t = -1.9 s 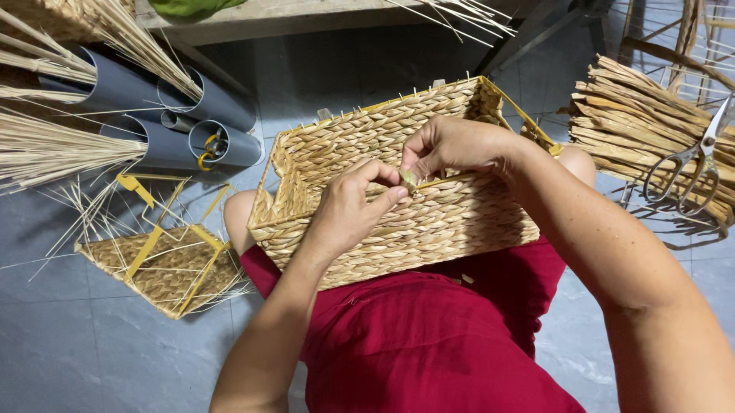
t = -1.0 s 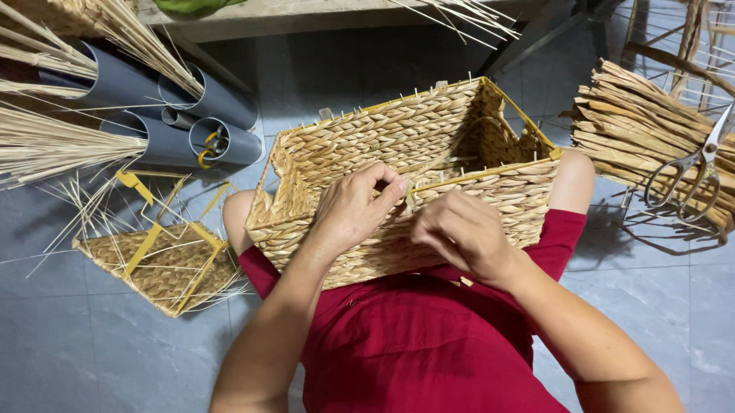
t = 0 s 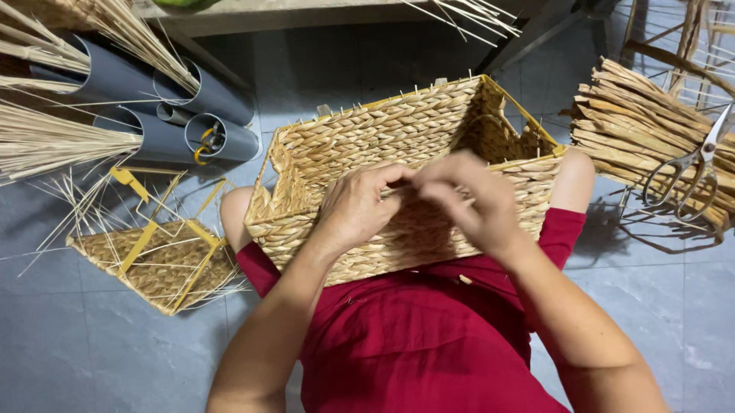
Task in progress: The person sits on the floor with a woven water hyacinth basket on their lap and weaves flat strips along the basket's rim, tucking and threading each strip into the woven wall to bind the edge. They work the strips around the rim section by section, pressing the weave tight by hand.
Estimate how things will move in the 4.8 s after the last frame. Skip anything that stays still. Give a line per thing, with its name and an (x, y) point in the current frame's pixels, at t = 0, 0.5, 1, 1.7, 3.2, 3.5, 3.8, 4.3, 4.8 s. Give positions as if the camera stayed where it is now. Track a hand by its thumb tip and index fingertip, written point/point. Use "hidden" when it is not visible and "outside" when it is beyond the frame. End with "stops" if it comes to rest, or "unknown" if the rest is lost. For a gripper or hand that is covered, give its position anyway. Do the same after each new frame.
short water hyacinth strip: (404, 187) (403, 162) (401, 163) (402, 169) (413, 183) (412, 183) (417, 187) (413, 166) (411, 176)
left hand: (404, 196)/(414, 177) (412, 182)/(399, 187) (406, 185)/(393, 190) (402, 175)/(394, 185) (403, 178)/(397, 183) (408, 178)/(396, 188) (412, 195)/(410, 180) (412, 185)/(401, 184) (410, 195)/(397, 190)
right hand: (429, 191)/(429, 181) (431, 221)/(419, 193) (425, 222)/(419, 194) (416, 162)/(397, 152) (442, 204)/(429, 188) (433, 199)/(426, 186) (440, 197)/(447, 192) (418, 143)/(422, 133) (419, 170)/(412, 163)

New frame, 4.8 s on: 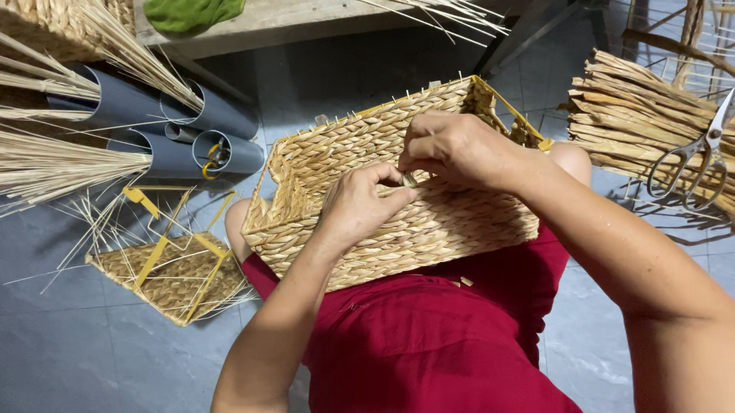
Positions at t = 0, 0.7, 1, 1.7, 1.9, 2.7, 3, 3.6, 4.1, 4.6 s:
woven water hyacinth basket: (393, 181) (391, 183) (390, 182) (391, 183) (393, 182) (392, 181) (397, 182) (400, 186) (395, 192) (388, 197)
short water hyacinth strip: (408, 179) (409, 185) (412, 188) (422, 188) (423, 183) (427, 176) (415, 180) hidden hidden hidden
left hand: (409, 198)/(396, 194) (418, 196)/(396, 173) (416, 200)/(402, 180) (410, 188)/(409, 176) (415, 185)/(415, 177) (405, 185)/(410, 176) (407, 185)/(412, 176) (362, 207)/(350, 202) (407, 217)/(403, 199) (418, 222)/(418, 215)
right hand: (414, 173)/(406, 166) (421, 180)/(417, 177) (422, 185)/(419, 186) (442, 192)/(434, 172) (450, 191)/(432, 180) (433, 190)/(433, 164) (427, 188)/(425, 179) (433, 172)/(441, 168) (440, 196)/(448, 193) (456, 201)/(452, 200)

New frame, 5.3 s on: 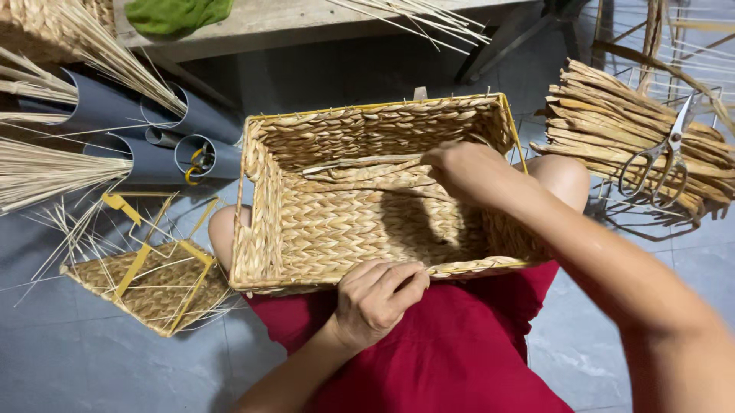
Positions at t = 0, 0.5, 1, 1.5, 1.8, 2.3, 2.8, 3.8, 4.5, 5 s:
long water hyacinth strip: (370, 162) (351, 171) (491, 105) hidden hidden (534, 264) (519, 254) (502, 244) (506, 247) (499, 232)
left hand: (415, 279)/(424, 275) (422, 263)/(427, 262) (417, 207)/(415, 203) (419, 210)/(413, 148) (422, 187)/(428, 175) (384, 204)/(411, 195) (369, 192)/(383, 185) (390, 186)/(403, 176) (404, 193)/(408, 183) (409, 189)/(402, 192)
right hand: (436, 172)/(430, 164) (429, 147)/(435, 151) (483, 98)/(477, 96) (531, 186)/(529, 177) (542, 200)/(532, 178) (480, 260)/(463, 266) (449, 218)/(446, 219) (435, 196)/(444, 187) (412, 192)/(418, 185) (448, 195)/(455, 190)

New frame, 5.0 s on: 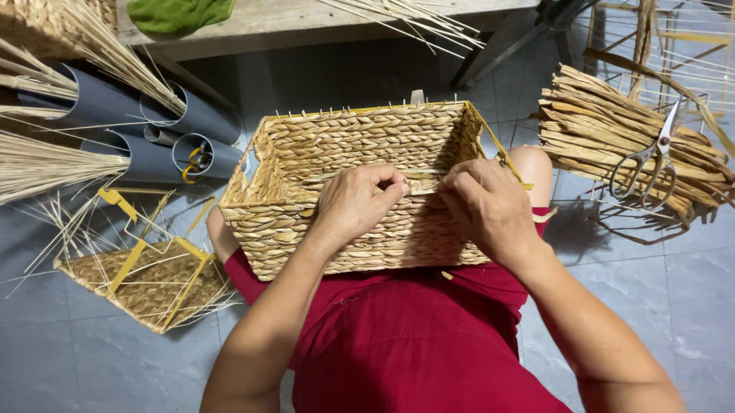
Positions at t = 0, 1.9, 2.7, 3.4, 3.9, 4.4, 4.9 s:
long water hyacinth strip: (482, 202) (447, 98) (428, 102) (433, 100) (418, 105) (415, 104) (417, 112)
left hand: (404, 188)/(398, 192) (404, 192)/(395, 195) (402, 185)/(391, 190) (407, 210)/(393, 198) (407, 200)/(392, 199) (401, 196)/(392, 199) (402, 195)/(394, 199)
right hand: (442, 194)/(450, 189) (487, 13)/(492, 37) (414, 153)/(407, 151) (413, 165)/(406, 155) (408, 174)/(403, 169) (408, 194)/(404, 191) (408, 199)/(404, 200)

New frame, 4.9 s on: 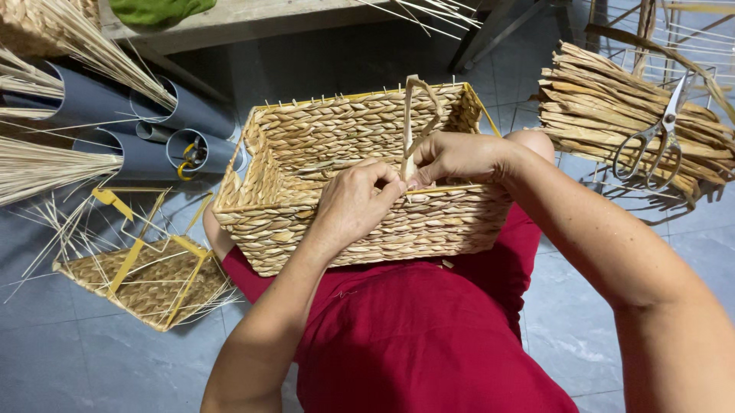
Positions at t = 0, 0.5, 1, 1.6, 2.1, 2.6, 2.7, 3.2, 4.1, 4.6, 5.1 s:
long water hyacinth strip: (413, 98) (404, 146) (458, 302) (509, 307) (425, 93) (440, 74) (440, 79) (441, 73) (422, 90) (432, 86) (415, 104)
right hand: (407, 188)/(403, 189) (410, 198)/(417, 187) (478, 266)/(457, 250) (480, 301)/(470, 289) (455, 42)/(441, 54) outside/(444, 2) outside/(451, 5) (454, 5)/(445, 13) (413, 140)/(408, 135) (413, 139)/(411, 135) (405, 175)/(401, 172)

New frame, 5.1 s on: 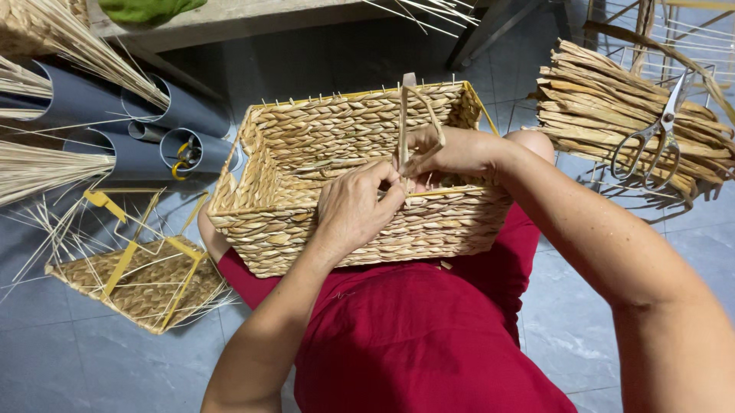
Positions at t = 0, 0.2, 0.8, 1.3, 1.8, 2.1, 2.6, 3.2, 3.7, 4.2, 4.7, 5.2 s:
long water hyacinth strip: (413, 103) (403, 150) (470, 274) (513, 247) (572, 242) (384, 82) (446, 76) (444, 95) (426, 102) (416, 147) (466, 284) (510, 254)
left hand: (401, 182)/(391, 187) (401, 182)/(394, 186) (400, 181)/(394, 186) (399, 179)/(392, 181) (406, 194)/(410, 185) (409, 185)/(402, 181) (412, 184)/(411, 178) (419, 196)/(410, 192) (417, 202)/(404, 193) (405, 191)/(397, 191) (406, 180)/(399, 186) (404, 179)/(396, 179)
right hand: (403, 174)/(399, 171) (432, 147)/(436, 137) (557, 304)/(556, 308) (489, 245)/(467, 225) (561, 247)/(550, 226) outside/(386, 5) outside (448, 76)/(435, 98) (426, 99)/(418, 119) (441, 158)/(440, 146) (510, 314)/(514, 321) (476, 243)/(463, 223)

